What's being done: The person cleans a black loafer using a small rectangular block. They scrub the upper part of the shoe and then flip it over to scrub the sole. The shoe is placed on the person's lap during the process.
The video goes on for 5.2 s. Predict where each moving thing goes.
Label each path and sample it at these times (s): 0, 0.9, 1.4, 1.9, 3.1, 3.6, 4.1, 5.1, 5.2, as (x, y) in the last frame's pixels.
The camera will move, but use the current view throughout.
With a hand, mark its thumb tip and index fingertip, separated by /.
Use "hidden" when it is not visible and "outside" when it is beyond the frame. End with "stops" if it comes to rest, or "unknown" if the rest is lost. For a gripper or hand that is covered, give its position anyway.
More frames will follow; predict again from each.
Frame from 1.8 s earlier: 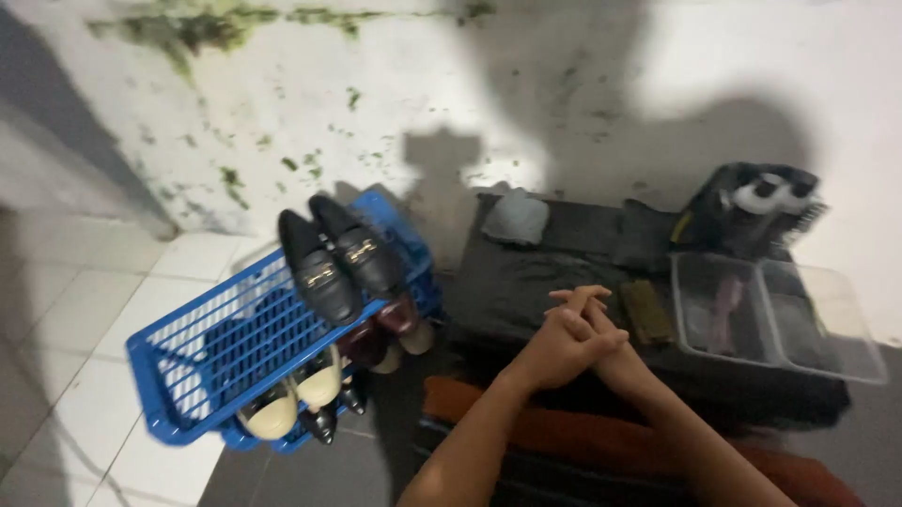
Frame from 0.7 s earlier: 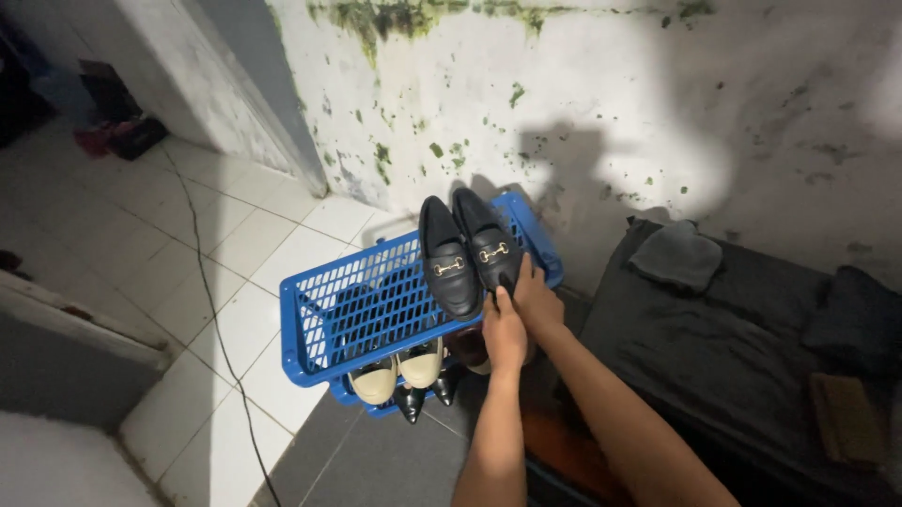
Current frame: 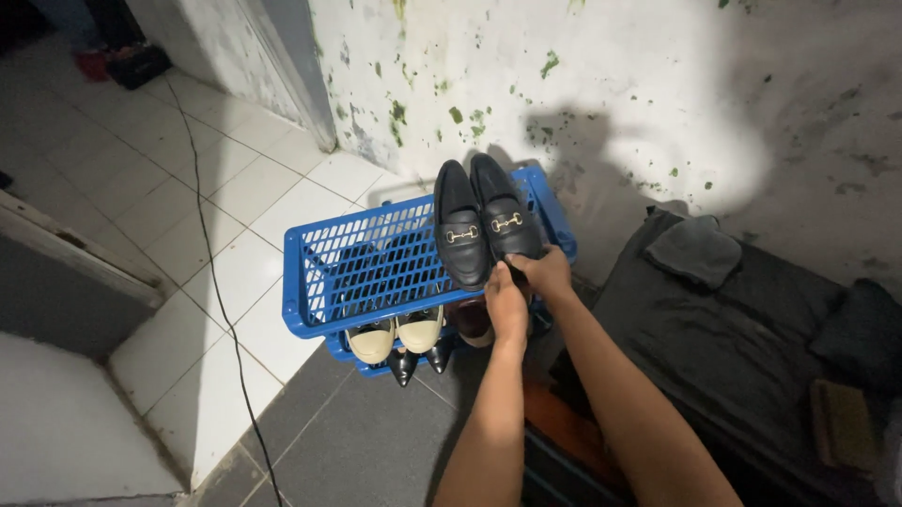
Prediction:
black loafer with gold buckle: (505, 215) (672, 245) (893, 379) (840, 369) (816, 354) (785, 351) (789, 389) (800, 386) (799, 387)
wooden block shoe brush: (843, 425) (843, 425) (843, 425) (843, 425) (834, 407) outside outside outside outside
left hand: (499, 262)/(500, 266) (657, 276)/(645, 281) outside/(838, 374) (851, 412)/(792, 361) (842, 400)/(776, 350) (804, 391)/(746, 352) (771, 413)/(764, 386) (817, 451)/(796, 458) (809, 448)/(785, 455)
right hand: (513, 255)/(538, 247) (678, 303)/(711, 307) (887, 454)/outside (839, 454)/(869, 450) (836, 452)/(876, 415) outside outside outside outside

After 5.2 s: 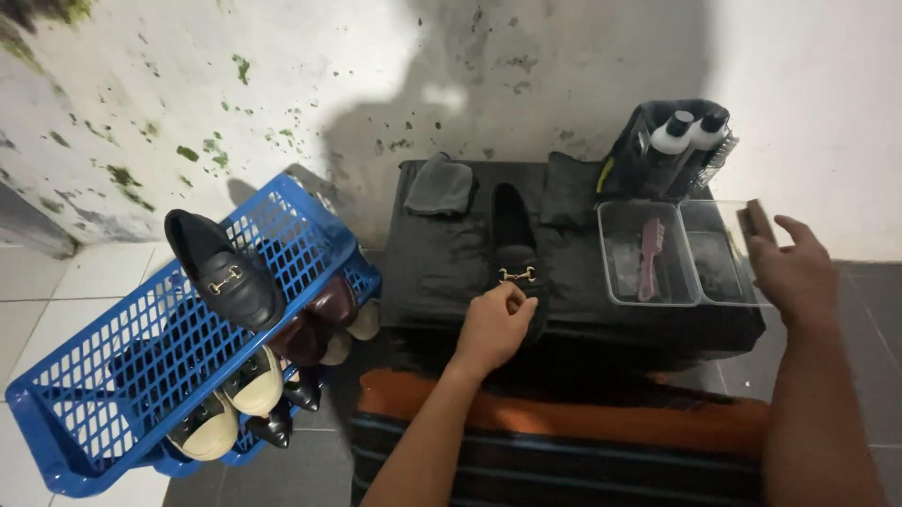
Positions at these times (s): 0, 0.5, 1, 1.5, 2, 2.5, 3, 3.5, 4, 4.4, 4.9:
wooden block shoe brush: (757, 234) (730, 238) (725, 229) (705, 233) (713, 237) (698, 237) (728, 219) (550, 296) (534, 282) (536, 293) (544, 287)
left hand: (534, 300)/(527, 314) (526, 305)/(498, 320) (524, 306)/(502, 321) (521, 308)/(502, 322) (519, 309)/(503, 318) (523, 313)/(507, 322) (512, 302)/(503, 315) (513, 266)/(507, 250) (508, 247)/(505, 235) stops
right hand: (758, 238)/(781, 218) (718, 247)/(751, 242) (706, 243)/(738, 231) (697, 247)/(717, 230) (702, 247)/(740, 225) (679, 247)/(715, 222) (725, 243)/(754, 204) (575, 315)/(553, 272) (559, 302)/(536, 265) (559, 307)/(537, 275) (568, 299)/(549, 270)

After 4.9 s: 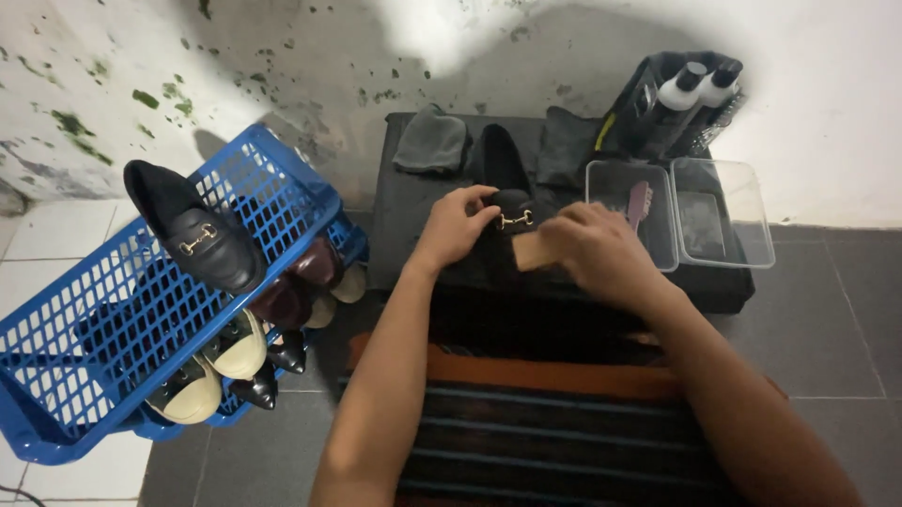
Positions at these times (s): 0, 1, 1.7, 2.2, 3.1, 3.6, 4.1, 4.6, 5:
wooden block shoe brush: (540, 249) (533, 261) (532, 263) (540, 247) (533, 261) (533, 261) (537, 253) (531, 273) (537, 262)
right hand: (563, 262)/(544, 233) (556, 276)/(536, 246) (552, 279)/(533, 250) (559, 270)/(543, 233) (556, 289)/(538, 244) (555, 289)/(537, 246) (557, 281)/(545, 239) (552, 298)/(534, 258) (560, 289)/(541, 247)

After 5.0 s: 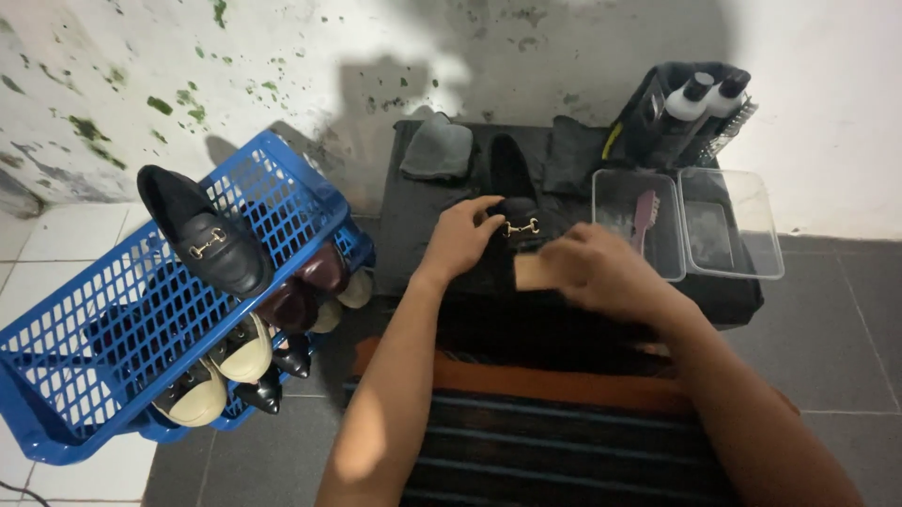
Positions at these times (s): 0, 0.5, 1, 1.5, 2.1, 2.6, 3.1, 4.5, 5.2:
wooden block shoe brush: (543, 270) (540, 264) (537, 276) (546, 255) (538, 269) (534, 254) (519, 275) (550, 283) (536, 293)
right hand: (565, 297)/(547, 256) (562, 289)/(542, 248) (555, 300)/(536, 260) (568, 282)/(547, 241) (560, 291)/(538, 252) (554, 282)/(538, 239) (541, 299)/(517, 261) (588, 296)/(557, 275) (567, 308)/(539, 281)

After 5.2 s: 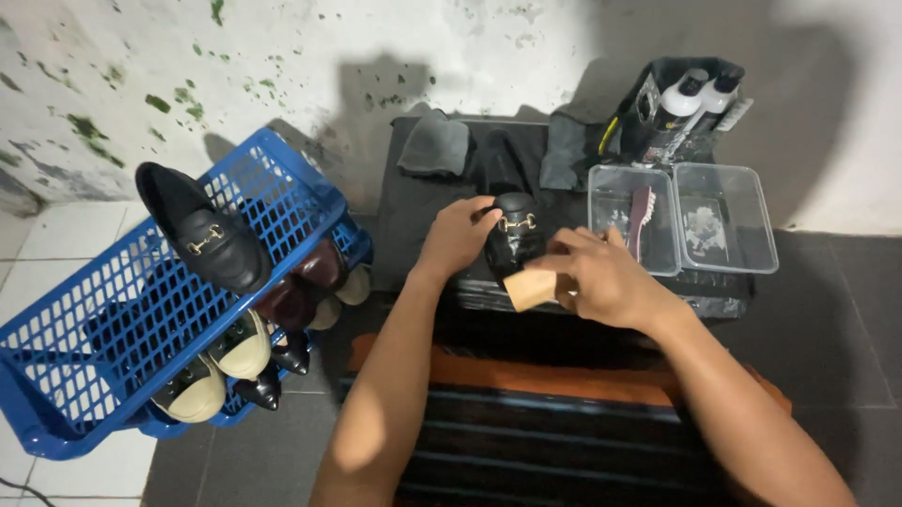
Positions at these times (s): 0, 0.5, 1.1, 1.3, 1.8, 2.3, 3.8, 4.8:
wooden block shoe brush: (533, 287) (533, 254) (530, 283) (549, 269) (539, 275) (546, 266) (527, 266) (512, 286)
left hand: (496, 212)/(494, 203) (498, 213)/(493, 202) (498, 212)/(498, 193) (508, 211)/(506, 191) (528, 218)/(514, 194) (526, 205)/(506, 201) (489, 222)/(496, 203) (517, 199)/(479, 197)
right hand: (564, 302)/(536, 275) (563, 279)/(540, 242) (554, 303)/(528, 274) (576, 290)/(551, 257) (568, 298)/(544, 261) (573, 289)/(547, 252) (536, 290)/(526, 246) (524, 308)/(507, 266)

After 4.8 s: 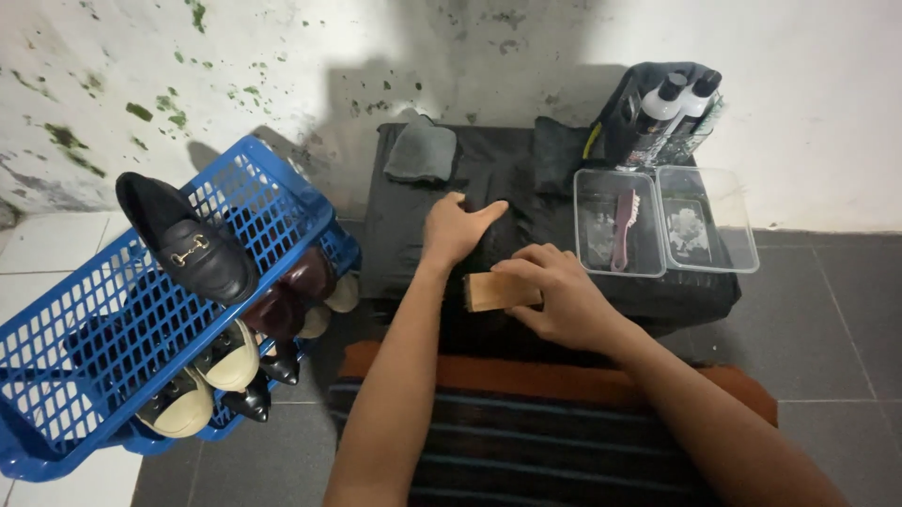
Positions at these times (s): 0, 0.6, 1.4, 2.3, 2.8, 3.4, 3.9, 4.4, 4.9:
wooden block shoe brush: (500, 290) (515, 266) (705, 206) (690, 203) (555, 253) (504, 256) (508, 294) (518, 255) (518, 269)
left hand: (504, 204)/(467, 202) (500, 197)/(477, 201) (485, 196)/(480, 185) (483, 201)/(474, 191) (484, 199)/(474, 191) (490, 201)/(474, 190) (490, 204)/(469, 193) (493, 209)/(473, 191) (488, 212)/(469, 200)
right hand: (513, 312)/(495, 271) (532, 291)/(523, 254) (698, 218)/(725, 206) (687, 224)/(710, 209) (575, 277)/(558, 235) (528, 279)/(504, 239) (539, 304)/(504, 282) (540, 280)/(520, 248) (542, 286)/(518, 258)

